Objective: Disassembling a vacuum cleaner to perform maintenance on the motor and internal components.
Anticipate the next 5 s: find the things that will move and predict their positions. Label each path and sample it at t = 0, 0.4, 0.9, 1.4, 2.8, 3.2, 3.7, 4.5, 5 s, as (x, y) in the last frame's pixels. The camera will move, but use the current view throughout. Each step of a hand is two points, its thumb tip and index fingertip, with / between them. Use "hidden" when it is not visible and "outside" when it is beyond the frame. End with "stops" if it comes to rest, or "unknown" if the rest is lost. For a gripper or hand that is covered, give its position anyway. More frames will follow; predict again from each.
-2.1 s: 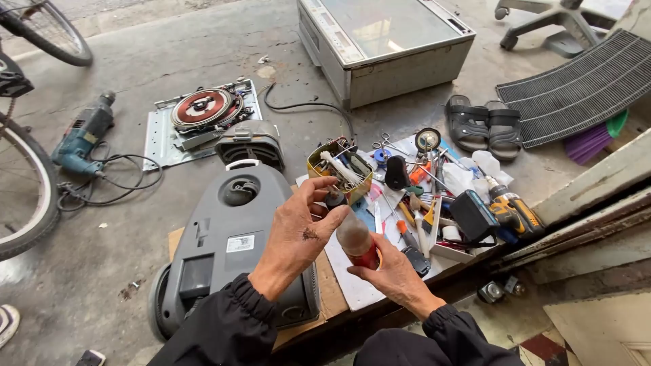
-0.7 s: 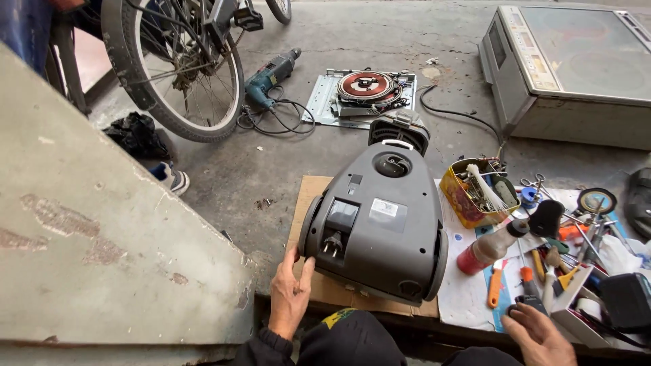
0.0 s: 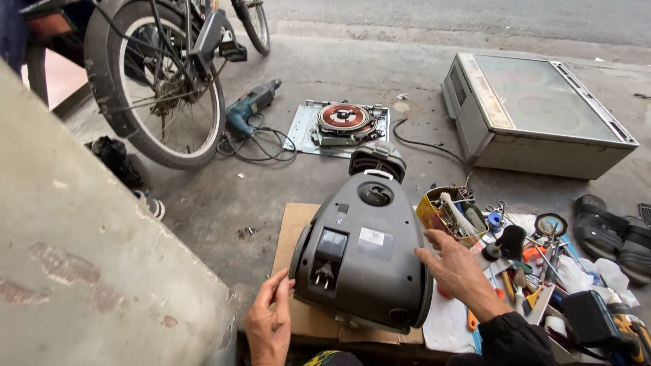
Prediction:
gray vacuum cover with wheels: (366, 254) (374, 224) (370, 223) (373, 223) (379, 209) (380, 201) (415, 187) (411, 179) (404, 153)
left hand: (285, 288)/(286, 274) (309, 252)/(303, 239) (319, 228)/(308, 230) (317, 226)/(311, 218) (309, 203)/(308, 196) (305, 200)/(308, 193) (337, 167)/(328, 162) (331, 153)/(325, 152) (322, 137)/(318, 141)
right hand: (419, 253)/(429, 235) (436, 260)/(433, 251) (431, 254)/(437, 242) (432, 260)/(435, 240) (449, 198)/(425, 223) (454, 190)/(437, 207) (481, 161)/(464, 176) (495, 149)/(469, 168) (452, 191)/(447, 187)

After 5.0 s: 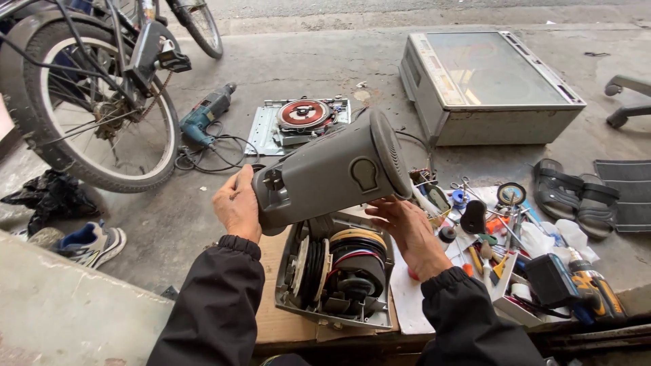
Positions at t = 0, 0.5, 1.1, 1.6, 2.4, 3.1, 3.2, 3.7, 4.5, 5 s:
oil bottle with red label and black nozzle: (435, 247) (435, 247) (435, 247) (435, 247) (435, 247) (439, 236) (443, 230) (436, 264) (412, 256) (408, 258)
gray vacuum cover with wheels: (331, 171) (349, 158) (356, 142) (371, 150) (376, 148) (368, 157) (364, 157) (376, 159) stops
vacuum body with motor and cord reel: (336, 268) (336, 268) (336, 268) (336, 268) (340, 269) (356, 264) (359, 263) (371, 258) (369, 260) (375, 258)
left hand: (247, 165)/(247, 169) (269, 140)/(264, 142) (293, 124)/(285, 121) (331, 125)/(322, 120) (287, 251)/(295, 254) (284, 270)/(291, 277) (282, 271)/(291, 278) (305, 277)/(301, 287) (308, 276)/(310, 266) (314, 280)/(312, 259)
right hand: (384, 203)/(380, 199) (413, 203)/(409, 174) (430, 141)/(407, 149) (430, 147)/(414, 160) (493, 230)/(456, 234) (421, 259)/(441, 240) (432, 260)/(450, 240) (466, 300)/(463, 243) (449, 282)/(443, 235) (448, 285)/(438, 237)

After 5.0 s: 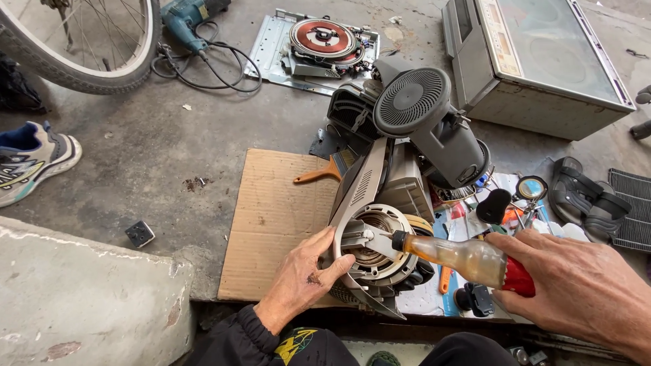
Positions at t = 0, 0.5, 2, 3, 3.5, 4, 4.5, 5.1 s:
oil bottle with red label and black nozzle: (468, 260) (444, 253) (372, 241) (401, 224) (405, 223) (398, 213) (385, 204) (415, 207)
right hand: (500, 297)/(498, 241) (502, 293)/(496, 234) (477, 274)/(482, 232) (494, 261)/(500, 220) (491, 257)/(500, 220) (477, 248)/(490, 210) (461, 250)/(473, 208) (491, 247)/(489, 210)

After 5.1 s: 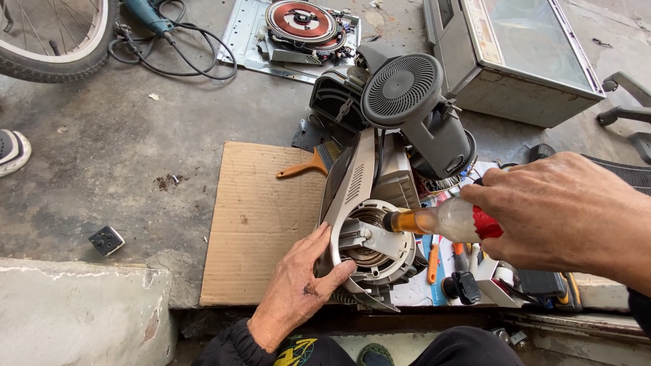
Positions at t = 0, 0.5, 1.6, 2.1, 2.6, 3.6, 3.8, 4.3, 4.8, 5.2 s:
oil bottle with red label and black nozzle: (448, 221) (442, 216) (459, 226) (450, 218) (438, 213) (456, 226) (498, 267) (471, 274) (469, 275) (460, 275)
left hand: (350, 270)/(338, 230) (350, 269)/(340, 228) (351, 268)/(339, 226) (350, 267)/(342, 226) (351, 267)/(339, 226) (348, 261)/(335, 229) (347, 259)/(335, 228) (344, 258)/(336, 227) (344, 259)/(335, 228) (338, 254)/(335, 229)
right hand: (489, 241)/(485, 204) (481, 230)/(480, 197) (510, 249)/(498, 207) (501, 241)/(491, 200) (483, 233)/(477, 193) (492, 251)/(487, 206) (543, 307)/(523, 236) (513, 316)/(498, 248) (518, 318)/(500, 253) (506, 317)/(493, 254)

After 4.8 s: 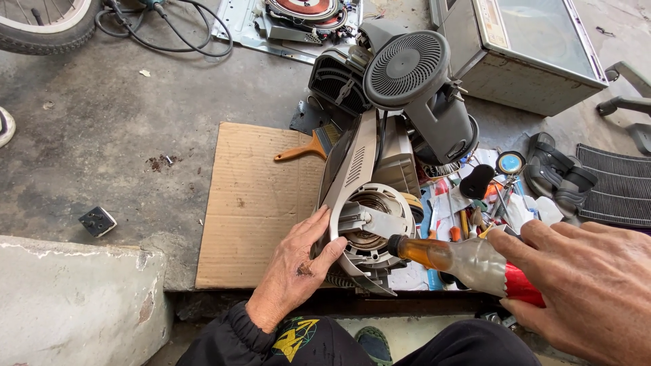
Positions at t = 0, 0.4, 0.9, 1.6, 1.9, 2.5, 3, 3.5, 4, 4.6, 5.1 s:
oil bottle with red label and black nozzle: (470, 264) (461, 264) (446, 261) (427, 252) (451, 254) (458, 254) (441, 248) (437, 244) (429, 248) (419, 242) (436, 242)
right hand: (517, 309)/(503, 243) (506, 307)/(496, 244) (494, 296)/(476, 228) (477, 270)/(474, 230) (503, 288)/(494, 231) (508, 291)/(496, 224) (479, 283)/(480, 220) (484, 280)/(490, 225) (476, 271)/(476, 232) (466, 269)/(461, 225) (487, 272)/(482, 226)

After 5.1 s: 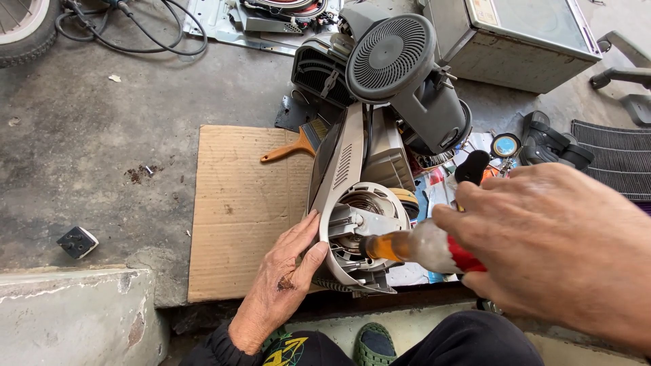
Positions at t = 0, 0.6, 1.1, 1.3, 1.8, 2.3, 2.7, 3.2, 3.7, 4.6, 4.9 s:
oil bottle with red label and black nozzle: (425, 247) (458, 250) (473, 260) (491, 267) (484, 252) (474, 223) (470, 217) (456, 208) (442, 201) (420, 199) (433, 203)
right hand: (479, 276)/(471, 228) (510, 291)/(497, 224) (509, 303)/(500, 239) (517, 316)/(514, 241) (505, 295)/(506, 241) (505, 263)/(506, 202) (501, 257)/(501, 197) (498, 232)/(492, 182) (481, 231)/(477, 182) (454, 222)/(441, 170) (475, 226)/(456, 171)

